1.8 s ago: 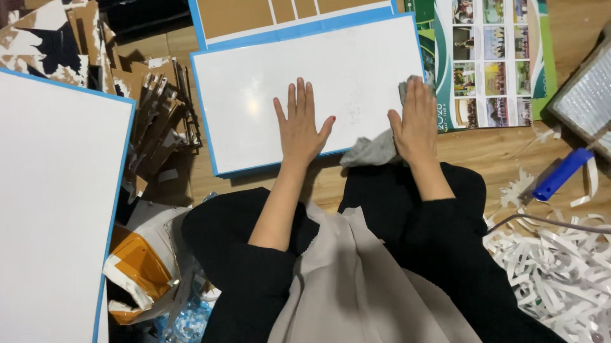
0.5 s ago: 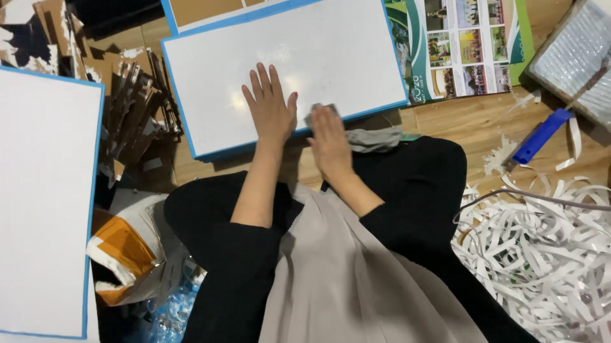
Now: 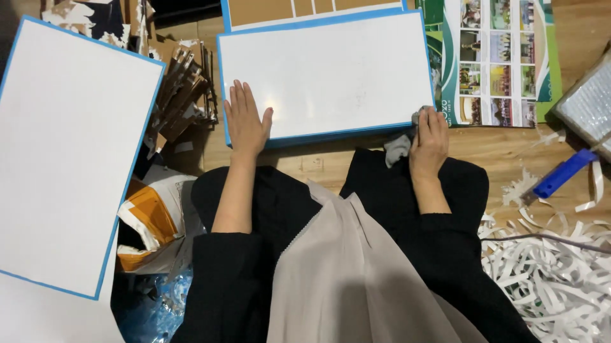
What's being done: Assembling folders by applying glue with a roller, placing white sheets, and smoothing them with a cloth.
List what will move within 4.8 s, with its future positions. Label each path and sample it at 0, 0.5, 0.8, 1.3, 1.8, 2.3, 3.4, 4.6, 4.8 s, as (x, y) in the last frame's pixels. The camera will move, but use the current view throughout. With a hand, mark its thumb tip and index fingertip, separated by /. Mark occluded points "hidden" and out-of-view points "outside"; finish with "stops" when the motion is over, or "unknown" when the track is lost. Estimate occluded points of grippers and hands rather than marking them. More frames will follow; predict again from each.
grey cloth: (401, 146) (355, 147) (319, 123) (308, 134) (334, 153) (328, 97) (347, 94) (318, 129) (296, 122)
left hand: (269, 108)/(244, 85) (275, 93)/(254, 66) (275, 91)/(251, 64) (276, 89)/(249, 62) (274, 91)/(247, 65) (274, 87)/(248, 60) (275, 90)/(249, 65) (278, 103)/(277, 94) (284, 108)/(276, 109)
right hand: (422, 131)/(423, 111) (308, 121)/(306, 121) (305, 58)/(310, 63) (311, 88)/(303, 84) (341, 126)/(340, 122) (323, 34)/(324, 35) (349, 29)/(349, 29) (298, 88)/(300, 81) (248, 71)/(247, 65)

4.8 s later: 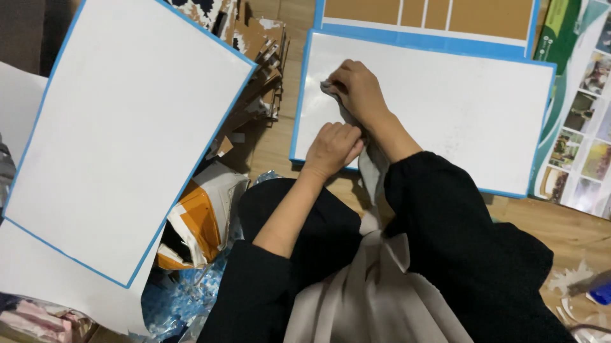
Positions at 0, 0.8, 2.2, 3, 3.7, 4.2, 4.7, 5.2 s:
grey cloth: (368, 157) (375, 105) (363, 222) (386, 197) (481, 201) (511, 204) (493, 188) (521, 116)
left hand: (362, 142)/(353, 140) (366, 136)/(354, 134) (339, 146)/(315, 116) (338, 146)/(316, 118) (339, 149)/(315, 118) (341, 146)/(321, 114) (439, 167)/(450, 134) (442, 162)/(455, 130)
right hand: (332, 86)/(334, 80) (365, 53)/(368, 46) (490, 198)/(534, 191) (391, 181)/(392, 176) (513, 189)/(521, 188) (554, 196)/(582, 197) (525, 156)/(524, 152) (555, 75)/(547, 72)

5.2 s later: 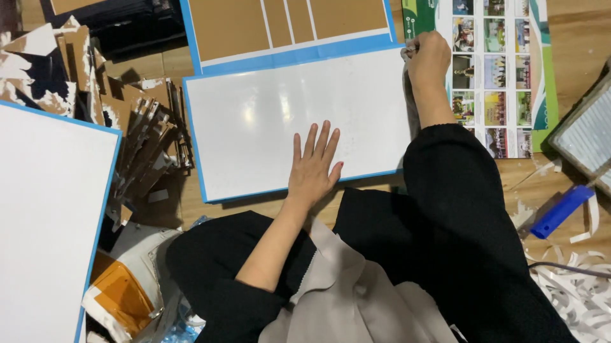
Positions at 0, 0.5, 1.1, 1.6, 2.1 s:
grey cloth: (410, 95) (406, 187) (325, 225) (320, 218) (320, 218)
green printed cover sheet with photos: (482, 71) (482, 71) (482, 71) (482, 71) (474, 90)
left hand: (342, 162)/(337, 131) (338, 164)/(333, 135) (331, 222)/(335, 212) (405, 218)/(411, 212) (406, 209)/(410, 206)
right hand: (420, 53)/(412, 52) (368, 193)/(366, 178) (432, 150)/(432, 149) (500, 148)/(506, 148) (535, 138)/(537, 131)

